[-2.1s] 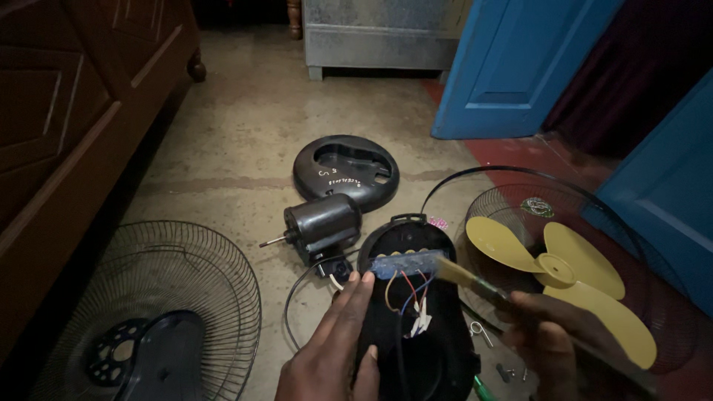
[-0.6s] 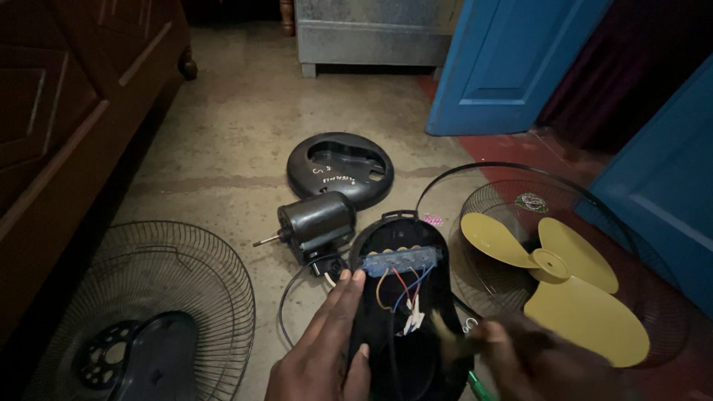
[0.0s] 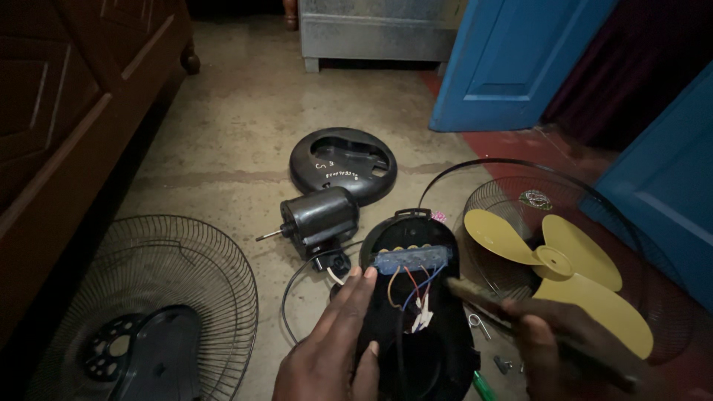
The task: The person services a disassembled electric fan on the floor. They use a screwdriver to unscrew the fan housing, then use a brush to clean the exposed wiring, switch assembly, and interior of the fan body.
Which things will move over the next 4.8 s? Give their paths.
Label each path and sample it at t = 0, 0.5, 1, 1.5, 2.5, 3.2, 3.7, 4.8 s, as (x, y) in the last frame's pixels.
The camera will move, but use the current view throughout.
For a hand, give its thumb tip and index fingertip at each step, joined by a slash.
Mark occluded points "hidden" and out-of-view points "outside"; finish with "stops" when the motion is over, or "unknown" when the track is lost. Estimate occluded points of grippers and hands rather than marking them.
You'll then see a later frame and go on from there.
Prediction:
small paintbrush: (521, 323) (495, 324) (478, 307) (501, 294) (416, 328) (427, 344) (412, 351) (442, 362)
black fan body with switch and wires: (414, 306) (409, 306) (398, 298) (404, 299) (387, 290) (403, 303) (398, 293) (390, 291)
left hand: (371, 353)/(370, 271) (364, 344)/(358, 262) (349, 328)/(336, 244) (357, 322)/(349, 245) (345, 318)/(331, 237) (360, 336)/(347, 260) (357, 321)/(342, 245) (349, 324)/(330, 248)
right hand: (531, 315)/(519, 308) (498, 324)/(489, 307) (488, 307)/(479, 295) (485, 293)/(478, 284) (412, 327)/(394, 314) (418, 344)/(413, 344) (393, 362)/(402, 346) (420, 365)/(425, 351)

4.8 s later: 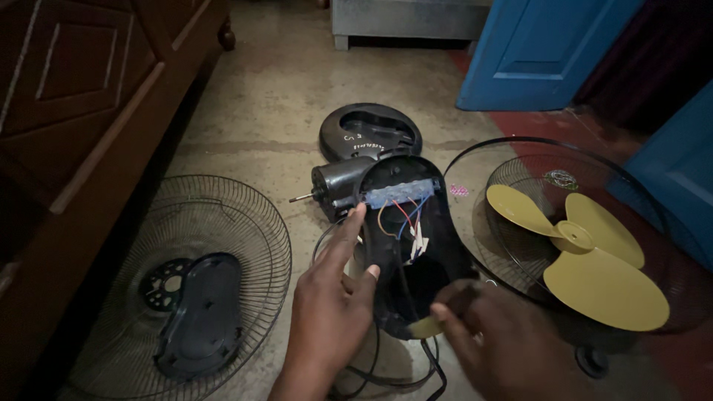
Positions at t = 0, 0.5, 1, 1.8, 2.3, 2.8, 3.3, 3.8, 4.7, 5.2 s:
small paintbrush: (457, 315) (458, 313) (447, 318) (446, 294) (440, 284) (457, 276) (441, 291) (553, 259) (459, 306) (474, 298)
black fan body with switch and wires: (412, 245) (407, 233) (411, 234) (411, 241) (400, 241) (395, 242) (399, 241) (410, 237) stops
left hand: (374, 273)/(359, 204) (371, 260)/(351, 187) (373, 264)/(354, 196) (370, 273)/(354, 198) (366, 271)/(344, 201) (362, 268)/(339, 200) (361, 271)/(340, 202) (374, 267)/(350, 197) (380, 269)/(354, 201) (384, 269)/(360, 198)
right hand: (437, 316)/(442, 305) (439, 330)/(435, 314) (440, 323)/(441, 315) (445, 286)/(426, 289) (452, 277)/(425, 279) (456, 280)/(432, 278) (452, 276)/(431, 279) (566, 289)/(570, 271) (440, 334)/(435, 318) (461, 323)/(448, 307)

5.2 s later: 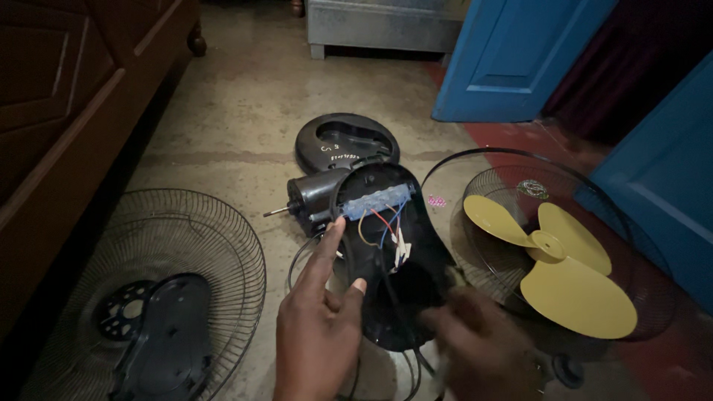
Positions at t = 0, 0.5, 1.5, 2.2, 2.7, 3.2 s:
small paintbrush: (455, 312) (473, 306) (436, 310) (466, 314) (454, 314) (538, 278)
right hand: (443, 338)/(429, 322) (430, 330)/(441, 310) (432, 340)/(423, 319) (440, 334)/(451, 309) (456, 327)/(440, 301) (523, 279)/(514, 273)

